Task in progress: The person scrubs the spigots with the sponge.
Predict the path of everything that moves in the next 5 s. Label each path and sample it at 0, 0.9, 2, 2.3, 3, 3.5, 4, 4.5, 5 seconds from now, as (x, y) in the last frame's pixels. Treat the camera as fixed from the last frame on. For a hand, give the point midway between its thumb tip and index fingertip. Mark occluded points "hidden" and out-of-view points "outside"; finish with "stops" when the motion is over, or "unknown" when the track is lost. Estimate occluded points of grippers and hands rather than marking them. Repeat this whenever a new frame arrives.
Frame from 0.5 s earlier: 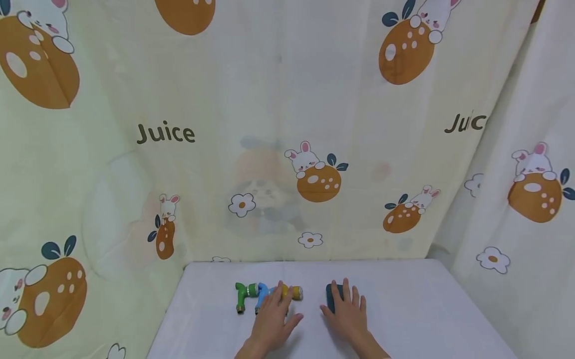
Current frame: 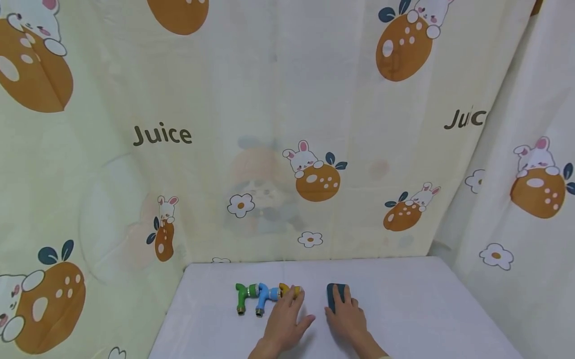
yellow spigot: (287, 290) (289, 289) (296, 296) (293, 284) (298, 302) (299, 304) (303, 303) (293, 295) (287, 289)
blue sponge with dark scouring pad: (336, 294) (321, 289) (308, 288) (307, 287) (300, 286) (301, 281) (305, 277) (309, 285) (301, 297)
left hand: (318, 296) (315, 294) (313, 290) (307, 281) (307, 285) (310, 288) (314, 290) (302, 285) (298, 283)
right hand: (339, 293) (328, 287) (316, 281) (316, 278) (310, 271) (309, 273) (314, 269) (319, 269) (311, 281)

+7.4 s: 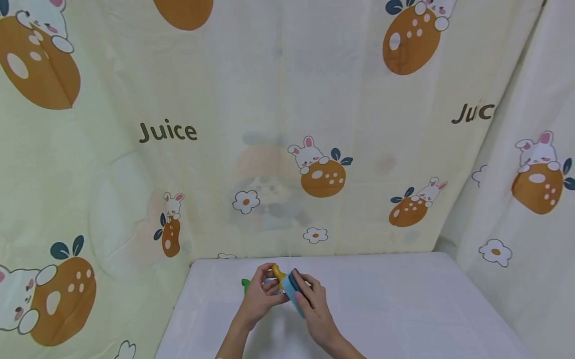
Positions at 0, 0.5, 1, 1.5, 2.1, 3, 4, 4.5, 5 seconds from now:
yellow spigot: (279, 276) (291, 290) (293, 289) (296, 291) (280, 281) (279, 275) (283, 281) (285, 282) (278, 280)
blue sponge with dark scouring pad: (295, 290) (295, 279) (296, 278) (300, 281) (307, 285) (298, 282) (301, 278) (302, 275) (306, 277)
left hand: (293, 276) (303, 280) (305, 285) (307, 288) (291, 276) (288, 272) (291, 277) (294, 275) (285, 270)
right hand: (305, 275) (306, 269) (307, 270) (310, 275) (318, 273) (303, 276) (302, 278) (305, 276) (308, 274)

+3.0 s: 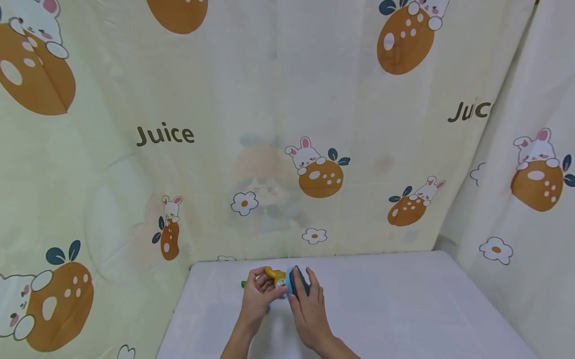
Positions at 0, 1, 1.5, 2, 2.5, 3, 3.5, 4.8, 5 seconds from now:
yellow spigot: (278, 276) (282, 282) (284, 284) (277, 282) (275, 274) (279, 293) (283, 297) (292, 297) (292, 293)
blue sponge with dark scouring pad: (296, 283) (300, 279) (301, 277) (305, 279) (289, 289) (292, 283) (294, 282) (306, 271) (305, 270)
left hand: (286, 274) (289, 278) (293, 277) (284, 272) (285, 266) (294, 271) (296, 271) (303, 284) (303, 284)
right hand: (302, 277) (301, 279) (304, 277) (306, 275) (294, 292) (299, 287) (303, 285) (311, 270) (312, 267)

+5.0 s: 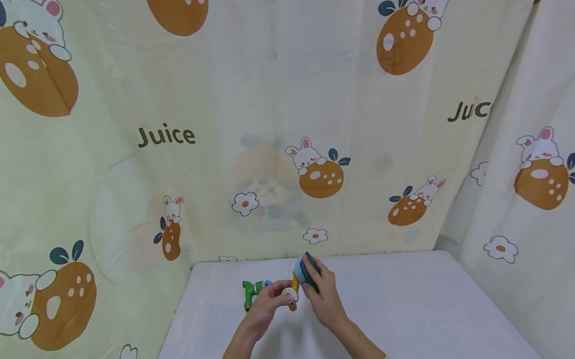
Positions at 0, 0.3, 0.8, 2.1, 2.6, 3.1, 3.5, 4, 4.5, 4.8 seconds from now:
yellow spigot: (293, 293) (298, 291) (299, 293) (292, 292) (293, 292) (296, 291) (297, 293) (288, 286) (283, 282) (283, 282)
blue sponge with dark scouring pad: (305, 270) (308, 275) (310, 279) (299, 285) (299, 283) (301, 281) (304, 283) (313, 285) (300, 290) (299, 288)
right hand: (313, 267) (316, 264) (321, 267) (309, 274) (309, 273) (312, 274) (313, 277) (323, 274) (311, 280) (309, 277)

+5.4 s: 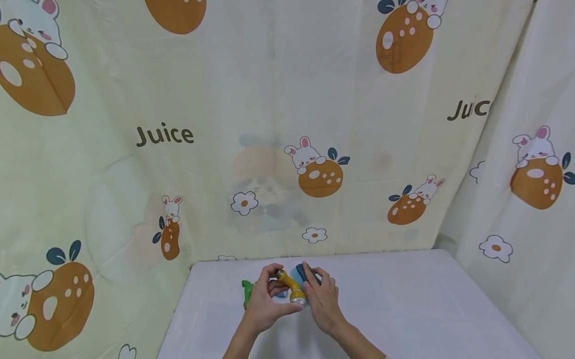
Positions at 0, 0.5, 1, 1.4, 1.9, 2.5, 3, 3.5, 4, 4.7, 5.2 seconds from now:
yellow spigot: (293, 287) (278, 276) (280, 290) (277, 295) (285, 292) (295, 297) (286, 289) (284, 284) (284, 280) (288, 292) (291, 293)
blue sponge with dark scouring pad: (304, 276) (307, 286) (295, 286) (296, 284) (305, 280) (310, 277) (305, 284) (304, 291) (297, 287) (294, 280) (295, 278)
left hand: (301, 279) (283, 270) (294, 275) (296, 281) (300, 283) (307, 296) (299, 281) (296, 278) (300, 279) (302, 280) (304, 283)
right hand: (313, 268) (318, 278) (305, 284) (305, 282) (309, 278) (315, 272) (311, 278) (312, 284) (308, 278) (304, 272) (306, 267)

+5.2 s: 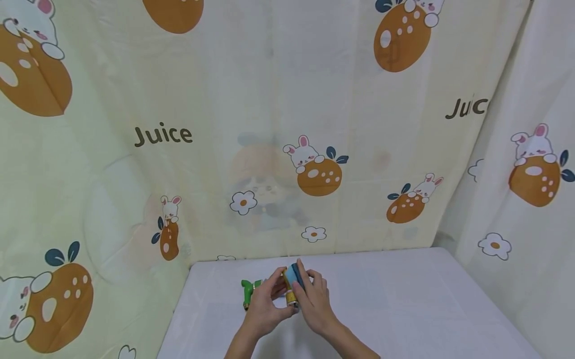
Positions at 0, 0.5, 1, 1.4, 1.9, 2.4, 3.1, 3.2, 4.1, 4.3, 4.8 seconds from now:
yellow spigot: (290, 292) (298, 293) (299, 294) (300, 294) (283, 279) (277, 273) (278, 276) (283, 280) (285, 281) (281, 279) (269, 272)
blue sponge with dark scouring pad: (295, 277) (300, 272) (301, 273) (303, 275) (311, 280) (296, 284) (299, 283) (302, 283) (305, 283) (305, 284) (292, 287)
left hand: (304, 282) (310, 288) (311, 289) (311, 290) (290, 274) (286, 270) (288, 272) (290, 274) (293, 274) (288, 272) (279, 265)
right hand: (306, 267) (312, 263) (313, 265) (315, 266) (322, 267) (304, 274) (302, 275) (303, 276) (310, 272) (311, 271) (297, 284)

